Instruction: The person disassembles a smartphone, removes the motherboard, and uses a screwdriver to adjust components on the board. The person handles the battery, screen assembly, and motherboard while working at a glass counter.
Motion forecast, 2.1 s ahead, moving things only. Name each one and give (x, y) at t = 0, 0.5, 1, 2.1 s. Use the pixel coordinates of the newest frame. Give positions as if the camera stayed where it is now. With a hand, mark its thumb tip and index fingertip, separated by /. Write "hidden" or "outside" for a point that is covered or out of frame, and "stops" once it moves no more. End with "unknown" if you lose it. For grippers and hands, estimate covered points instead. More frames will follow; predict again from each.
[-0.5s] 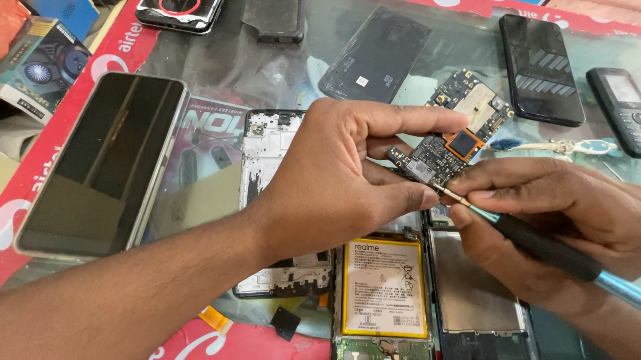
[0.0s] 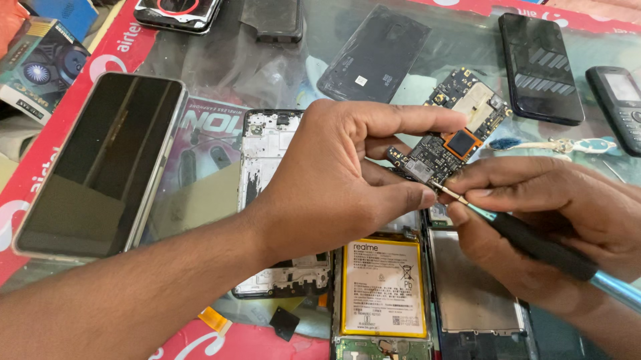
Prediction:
right hand: (465, 206)/(483, 192) (451, 205)/(479, 201) (451, 205)/(479, 201) (446, 203)/(477, 197)

